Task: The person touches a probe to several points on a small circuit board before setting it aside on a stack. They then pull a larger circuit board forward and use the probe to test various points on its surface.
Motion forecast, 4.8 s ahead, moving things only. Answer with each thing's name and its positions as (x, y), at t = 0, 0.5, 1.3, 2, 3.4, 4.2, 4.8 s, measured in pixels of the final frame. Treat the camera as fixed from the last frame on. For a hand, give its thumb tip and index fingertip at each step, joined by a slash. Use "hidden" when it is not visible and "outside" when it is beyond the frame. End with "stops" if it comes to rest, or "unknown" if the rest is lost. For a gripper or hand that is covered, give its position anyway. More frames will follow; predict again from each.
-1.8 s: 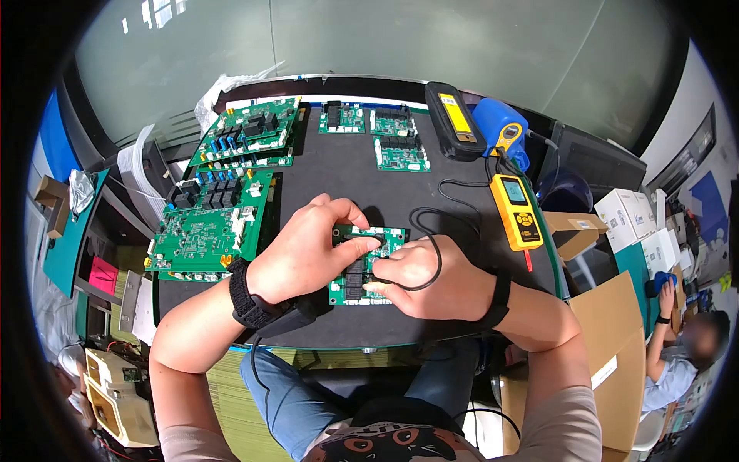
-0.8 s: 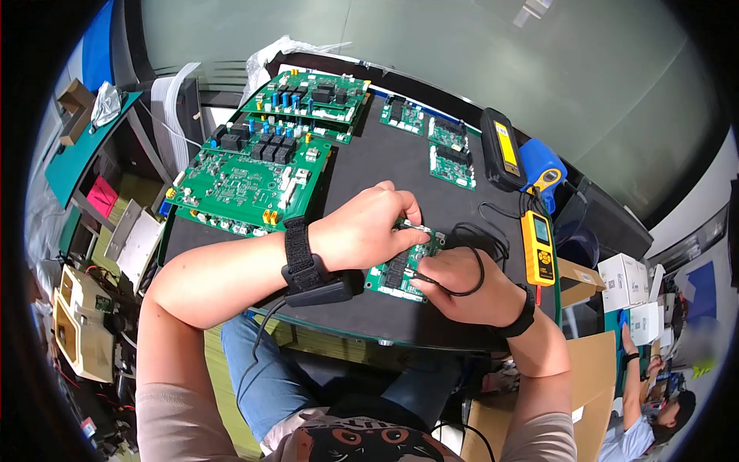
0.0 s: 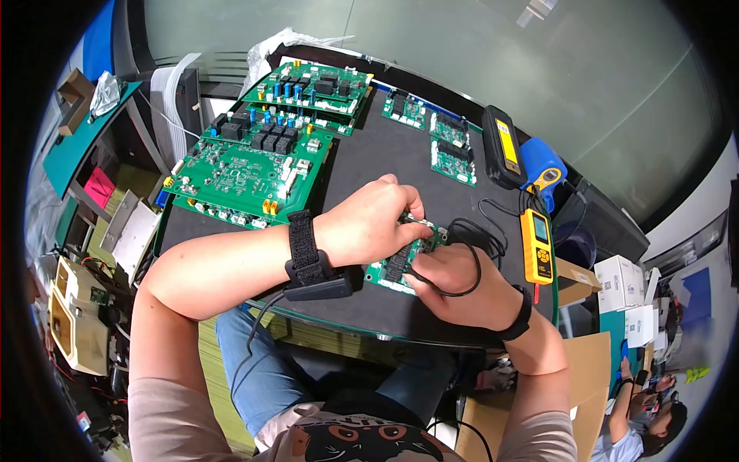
black test probe with cable: (420, 276) (423, 272) (449, 259) (492, 229) (448, 230) (451, 236) (458, 231)
left hand: (423, 237)/(414, 221) (420, 236)/(413, 217) (408, 237)/(404, 221) (444, 195)/(420, 219) (437, 212)/(421, 236) (447, 227)/(427, 245) (448, 216)/(426, 248)
right hand: (413, 280)/(426, 279) (414, 279)/(428, 275) (428, 266)/(444, 262) (435, 286)/(464, 275) (441, 244)/(446, 226) (442, 248)/(454, 232) (451, 243)/(463, 229)

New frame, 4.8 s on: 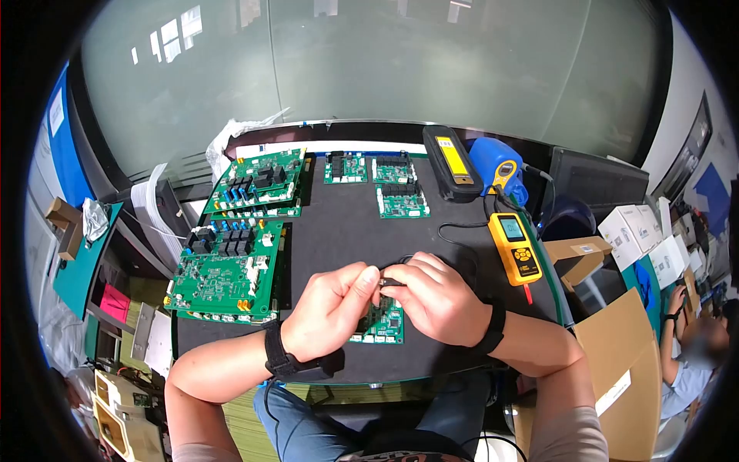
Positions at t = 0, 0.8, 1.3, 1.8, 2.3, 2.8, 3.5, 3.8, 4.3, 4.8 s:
black test probe with cable: (391, 282) (389, 285) (390, 288) (382, 266) (387, 272) (388, 278) stops
left hand: (374, 272)/(369, 305) (378, 278)/(369, 306) (380, 282)/(375, 307) (359, 254)/(360, 289) (368, 263)/(369, 288) (374, 271)/(370, 296) (371, 269)/(366, 292) (374, 274)/(367, 294) (364, 262)/(366, 293) (370, 267)/(366, 295)
right hand: (390, 294)/(391, 280) (390, 297)/(391, 284) (391, 298)/(390, 285) (384, 289)/(386, 255) (391, 285)/(388, 266) (390, 290)/(386, 273) (389, 288)/(390, 277) stops

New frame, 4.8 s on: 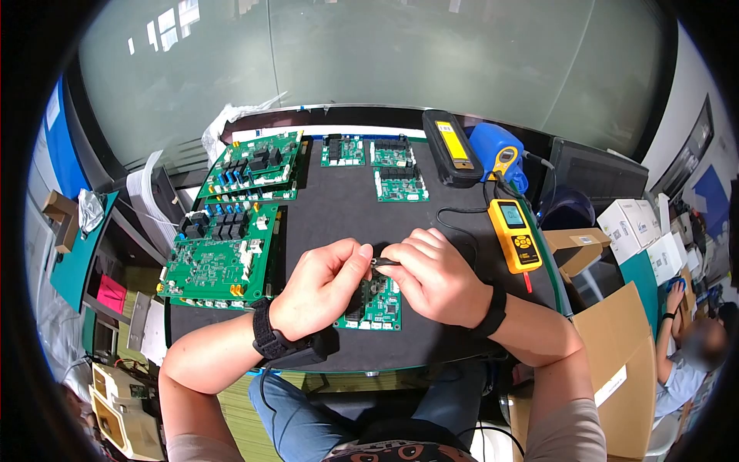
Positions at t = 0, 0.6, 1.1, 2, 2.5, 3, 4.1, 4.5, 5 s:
black test probe with cable: (386, 262) (378, 238) (367, 234) (388, 264) (398, 272) (396, 289) (392, 253) (386, 259) (388, 273)
left hand: (367, 250)/(363, 279) (361, 232)/(363, 262) (347, 221)/(354, 264) (358, 265)/(345, 232) (359, 293)/(354, 256) (367, 300)/(358, 270) (375, 272)/(362, 281) (365, 262)/(359, 272) (360, 259)/(354, 268)
right hand: (387, 273)/(386, 263) (402, 245)/(397, 239) (375, 279)/(382, 278) (378, 274)/(379, 275) (392, 287)/(391, 280) (396, 299)/(393, 297) (381, 264)/(385, 262) (378, 270)/(383, 269) (391, 280)/(389, 276)

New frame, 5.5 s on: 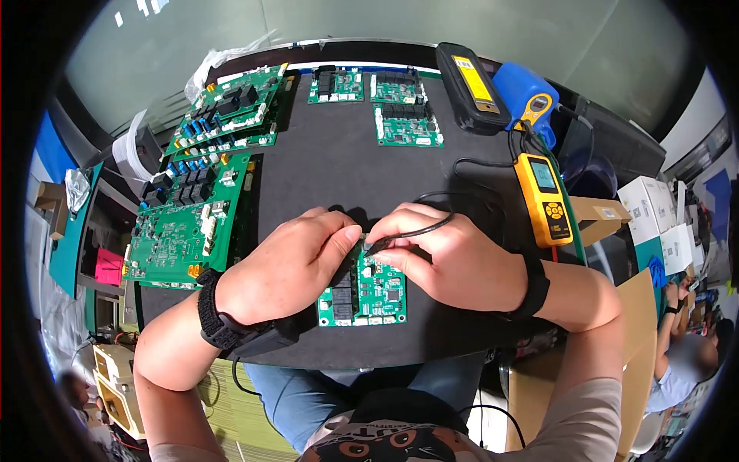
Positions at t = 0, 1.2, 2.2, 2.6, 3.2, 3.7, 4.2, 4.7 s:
small green circuit board: (363, 281) (359, 316) (351, 311) (353, 311) (347, 312) stops
black test probe with cable: (380, 245) (387, 272) (387, 283) (392, 282) (394, 291) stops
left hand: (355, 233)/(349, 239) (361, 264)/(364, 248) (343, 302)/(323, 282) (348, 303)/(331, 277) stops
right hand: (384, 258)/(375, 247) (391, 283)/(381, 279) (390, 289)/(379, 285) (391, 289)/(381, 287) (400, 299)/(387, 292) (392, 301)/(382, 291) stops

